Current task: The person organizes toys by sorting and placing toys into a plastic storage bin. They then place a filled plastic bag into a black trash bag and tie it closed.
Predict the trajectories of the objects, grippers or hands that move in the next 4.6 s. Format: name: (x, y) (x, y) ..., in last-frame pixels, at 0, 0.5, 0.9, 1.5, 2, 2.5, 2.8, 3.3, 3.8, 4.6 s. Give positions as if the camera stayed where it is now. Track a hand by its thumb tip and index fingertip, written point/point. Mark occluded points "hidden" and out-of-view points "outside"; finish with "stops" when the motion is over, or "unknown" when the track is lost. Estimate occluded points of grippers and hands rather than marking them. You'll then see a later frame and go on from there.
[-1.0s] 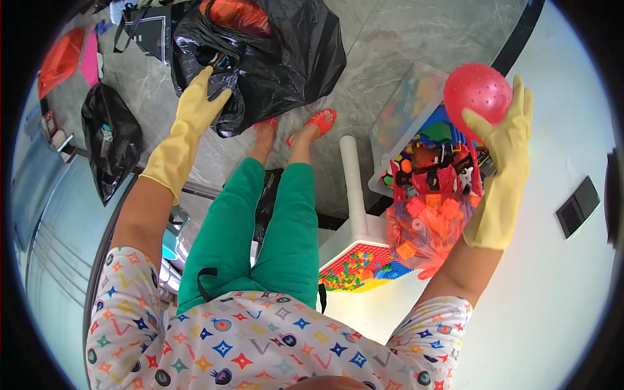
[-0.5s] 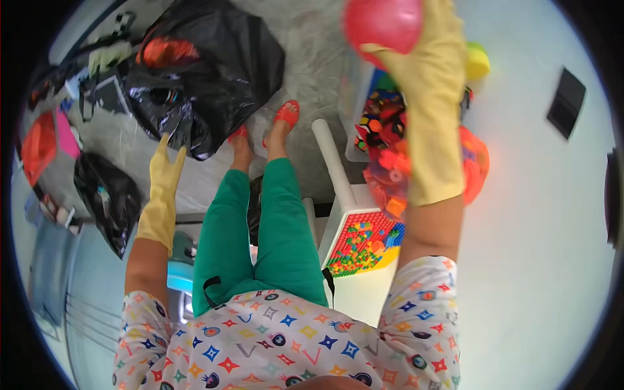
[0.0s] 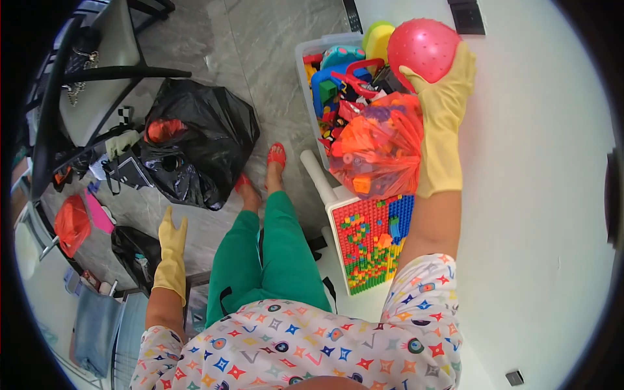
pink spiky ball: (423, 53) (400, 52) (396, 50) (403, 51) stops
large black trash bag of toys: (200, 141) (200, 141) (200, 141) (200, 141) (188, 147) (175, 168) (165, 188) (141, 271) outside outside
left hand: (184, 218)/(169, 206) (198, 231)/(184, 218) (197, 231)/(183, 219) (195, 180)/(180, 179) (197, 171)/(199, 170) (138, 229)/(145, 222) (121, 260)/(126, 254) (88, 335)/(97, 334) unknown
right hand: (401, 71)/(456, 41) (391, 62)/(412, 30) (392, 43)/(408, 23) (213, 132)/(208, 119) (197, 159)/(201, 147) (186, 144)/(196, 146) (189, 159)/(189, 163) (175, 359)/(201, 356) outside outside

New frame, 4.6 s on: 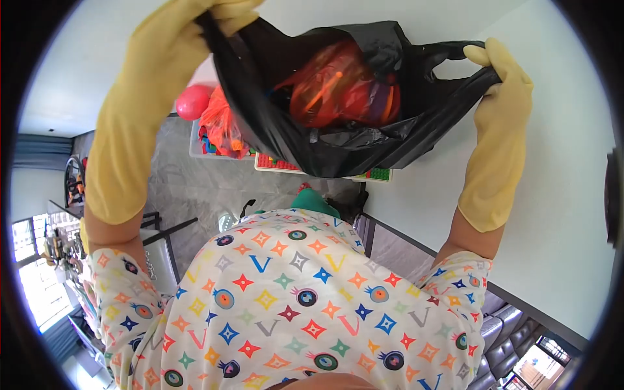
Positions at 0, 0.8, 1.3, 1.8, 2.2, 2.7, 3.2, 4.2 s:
large black trash bag of toys: (336, 102) (348, 103) (348, 105) (352, 104) (350, 102) (344, 106) (353, 112) (346, 107)
left hand: outside (304, 6)/(299, 14) (347, 57)/(364, 30) (395, 65)/(398, 80) (381, 65)/(383, 58) (373, 59)/(378, 74) (369, 87)/(362, 87) (352, 84)/(349, 81)
right hand: (489, 50)/(478, 44) (461, 72)/(468, 79) (394, 60)/(400, 61) (404, 50)/(400, 44) (384, 65)/(380, 61) (386, 61)/(385, 65) (327, 115)/(333, 102) (367, 60)/(357, 57)

